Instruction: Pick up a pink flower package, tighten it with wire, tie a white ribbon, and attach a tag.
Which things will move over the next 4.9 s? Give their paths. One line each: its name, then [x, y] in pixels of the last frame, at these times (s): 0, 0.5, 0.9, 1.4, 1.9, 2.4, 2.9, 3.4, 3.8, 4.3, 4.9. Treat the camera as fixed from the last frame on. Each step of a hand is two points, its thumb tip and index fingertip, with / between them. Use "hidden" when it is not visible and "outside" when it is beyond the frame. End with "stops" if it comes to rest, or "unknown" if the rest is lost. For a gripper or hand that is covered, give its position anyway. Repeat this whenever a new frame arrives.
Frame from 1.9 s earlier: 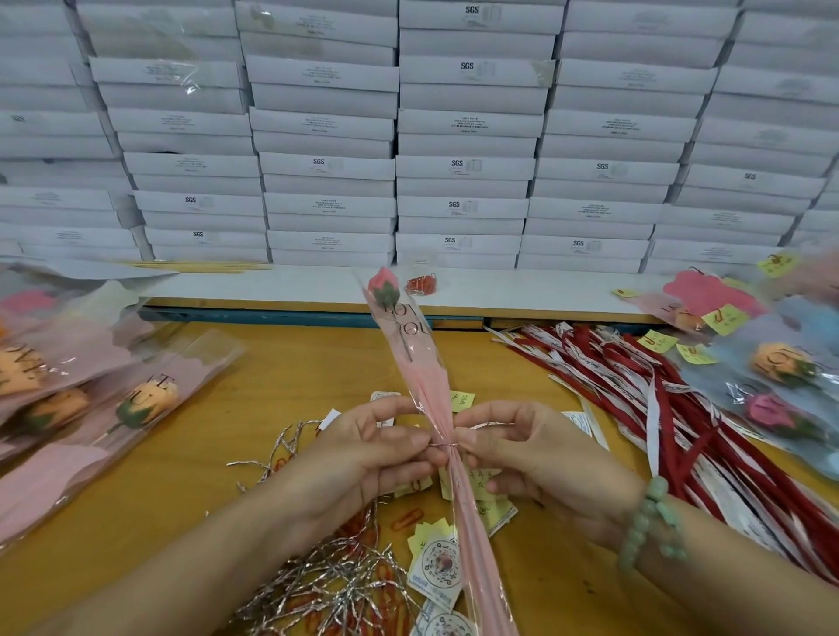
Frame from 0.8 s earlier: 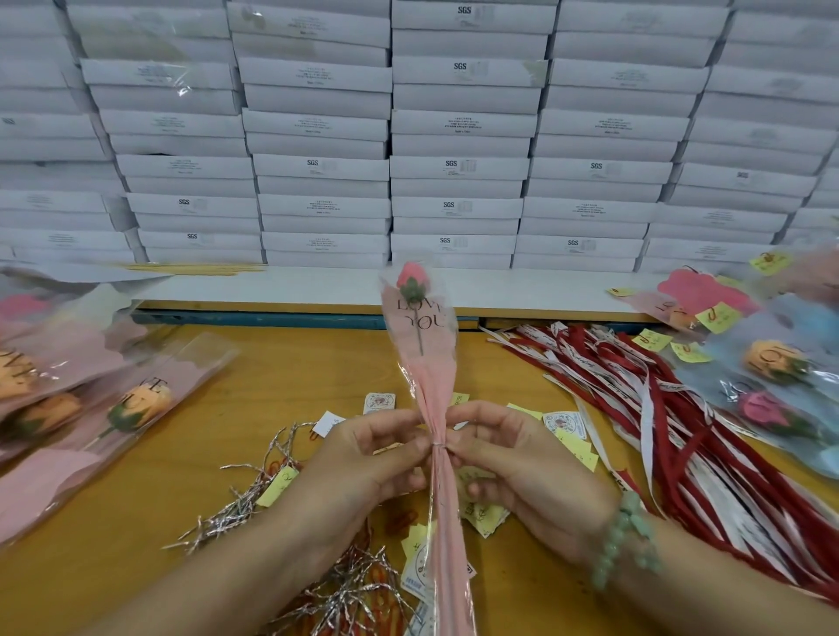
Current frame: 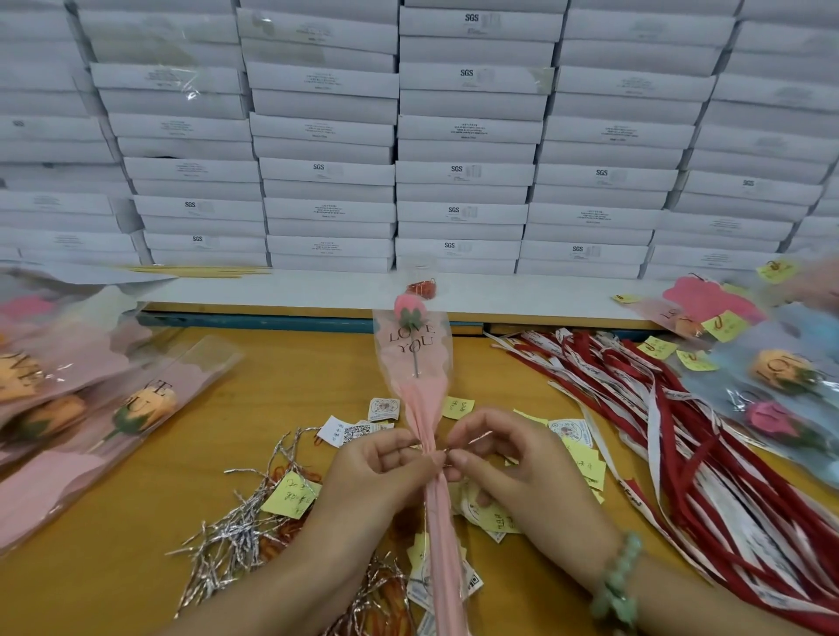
left hand: [448, 457]/[446, 451] [447, 455]/[432, 433] [449, 456]/[443, 435] [459, 453]/[452, 438] [447, 448]/[448, 435] [448, 450]/[455, 431] [450, 458]/[454, 435] [449, 453]/[440, 415] [438, 441]/[450, 426] [436, 442]/[448, 426] [441, 445]/[456, 432]
right hand: [450, 457]/[448, 452] [449, 467]/[445, 460] [447, 460]/[446, 462] [445, 454]/[439, 446] [447, 456]/[442, 449] [451, 452]/[441, 460] [446, 459]/[427, 482] [429, 473]/[415, 490] [431, 473]/[415, 496] [452, 421]/[453, 485] [647, 393]/[676, 409]

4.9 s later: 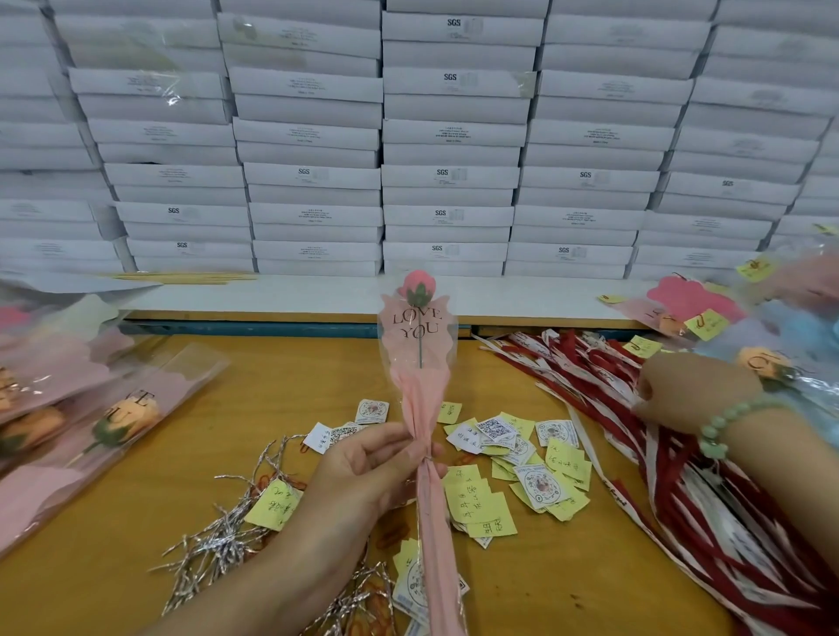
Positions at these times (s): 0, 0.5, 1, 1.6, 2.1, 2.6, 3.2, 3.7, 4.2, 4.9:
pink wrapped rose package: [423, 441] [424, 442] [426, 445] [428, 445] [429, 437] [446, 436] [437, 436] [428, 459] [442, 485] [465, 487]
silver twist wire: [427, 459] [429, 461] [430, 462] [432, 462] [434, 455] hidden hidden hidden [444, 506] [467, 494]
white printed ribbon: hidden [648, 445] [649, 427] [624, 454] [582, 430] [575, 432] [457, 465] [448, 469] [501, 489] [514, 532]
left hand: [425, 451]/[441, 436] [425, 452]/[439, 436] [428, 451]/[442, 433] [431, 452]/[444, 432] [435, 445]/[445, 420] [459, 453]/[457, 428] [445, 451]/[447, 429] [434, 452]/[433, 461] [386, 445]/[376, 450] [348, 343]/[367, 321]
right hand: [632, 392]/[660, 408] [620, 385]/[649, 406] [610, 370]/[643, 395] [588, 401]/[618, 413] [541, 338]/[528, 372] [443, 456]/[449, 487] [448, 455]/[455, 478] [445, 449]/[446, 438] [482, 447]/[494, 455] [574, 543]/[571, 529]

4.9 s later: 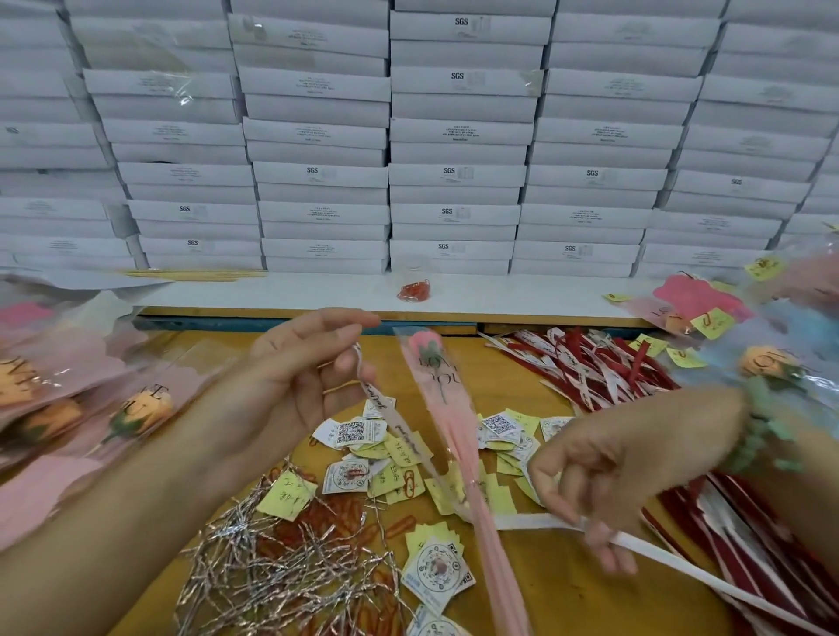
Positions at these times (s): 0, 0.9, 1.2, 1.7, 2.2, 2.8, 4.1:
pink wrapped rose package: [471, 479] [399, 482] [396, 500] stops
silver twist wire: [472, 485] [396, 497] [398, 496] hidden hidden hidden hidden
white printed ribbon: [518, 522] [459, 508] [442, 486] [442, 472] [420, 455] [411, 437] [415, 437]
left hand: [358, 338]/[376, 317] [324, 325]/[340, 302] [393, 374]/[398, 301] [459, 451]/[466, 445] [442, 432]/[453, 429] [415, 407]/[430, 392] [425, 446]/[422, 435]
right hand: [577, 534]/[573, 521] [611, 403]/[601, 470] [555, 376]/[486, 365] [440, 336]/[411, 344] [481, 297]/[455, 281] [458, 365]/[450, 326] [407, 435]/[422, 436]

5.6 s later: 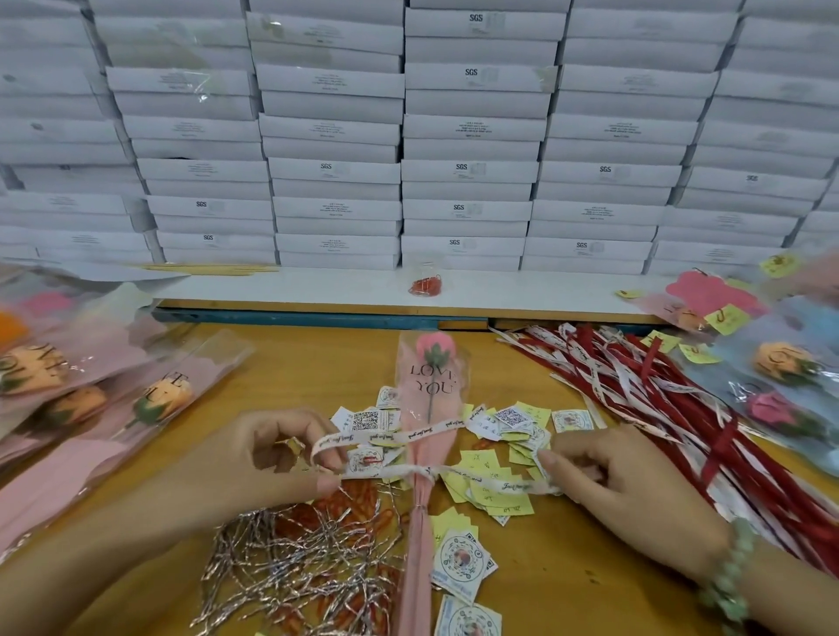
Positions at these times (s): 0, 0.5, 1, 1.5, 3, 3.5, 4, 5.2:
pink wrapped rose package: [423, 483] [424, 490] [430, 487] [446, 486] [446, 486] [462, 482] [462, 490] [453, 489]
white printed ribbon: [426, 472] [400, 468] [410, 499] [424, 514] [459, 502] [462, 504] [462, 477] [456, 495]
left hand: [344, 485]/[338, 469] [419, 515]/[417, 420] [428, 518]/[432, 454] [391, 489]/[408, 478] [436, 506]/[440, 499] [464, 491]/[454, 501] [467, 467]/[474, 463] [460, 484]/[480, 482]
right hand: [541, 452]/[586, 487] [429, 493]/[411, 444] [427, 497]/[424, 485] [443, 522]/[439, 496] [545, 477]/[540, 468] [478, 502]/[484, 504] [484, 495]/[477, 491] [455, 459]/[457, 444]

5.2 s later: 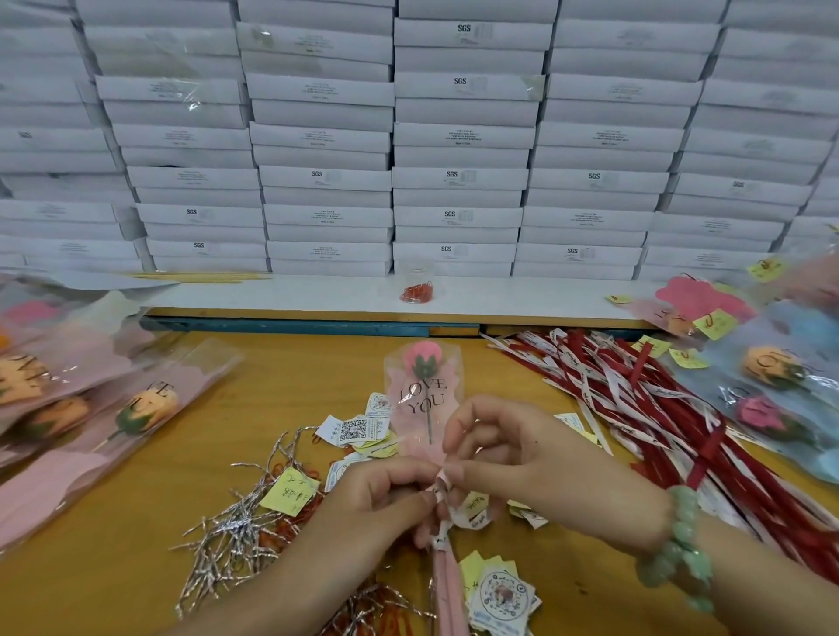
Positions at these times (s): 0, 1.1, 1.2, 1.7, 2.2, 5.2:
pink wrapped rose package: [439, 498] [439, 498] [439, 498] [439, 498] [450, 500] [417, 501]
white printed ribbon: [442, 505] [441, 507] [440, 511] [437, 505] [451, 495] [409, 595]
left hand: [447, 493]/[467, 492] [446, 481]/[444, 483] [445, 486]/[438, 484] [449, 501]/[448, 498] [430, 493]/[435, 498] unknown
right hand: [441, 468]/[444, 453] [444, 475]/[455, 479] [440, 484]/[451, 492] [428, 503]/[436, 464] [438, 495]/[440, 472] unknown

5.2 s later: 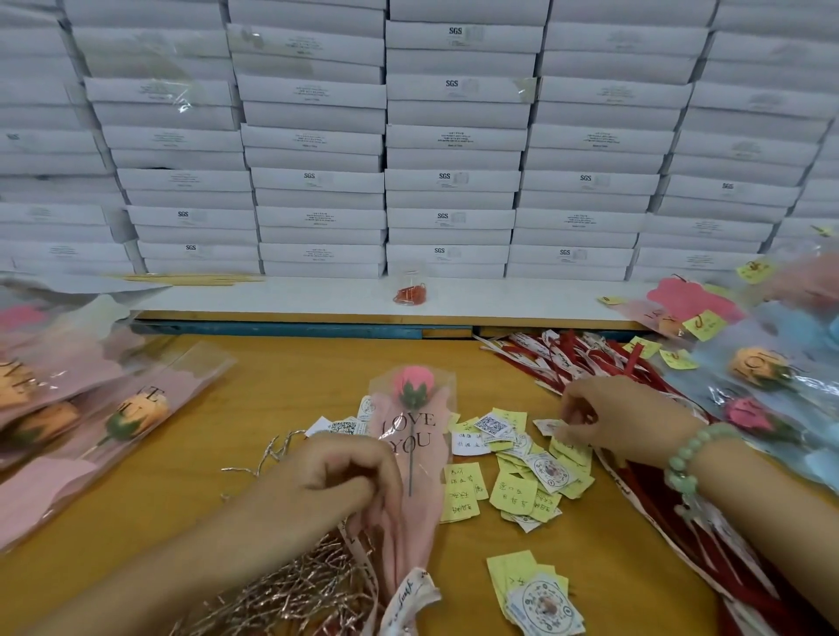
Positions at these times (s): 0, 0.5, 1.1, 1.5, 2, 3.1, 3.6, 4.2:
pink wrapped rose package: [410, 505] [410, 505] [421, 512] [425, 513] [428, 516] stops
white printed ribbon: [404, 599] [404, 599] [359, 562] [348, 554] stops
small white paper tag: hidden hidden [499, 387] [433, 373] [418, 371] [419, 368] [416, 360] [417, 382]

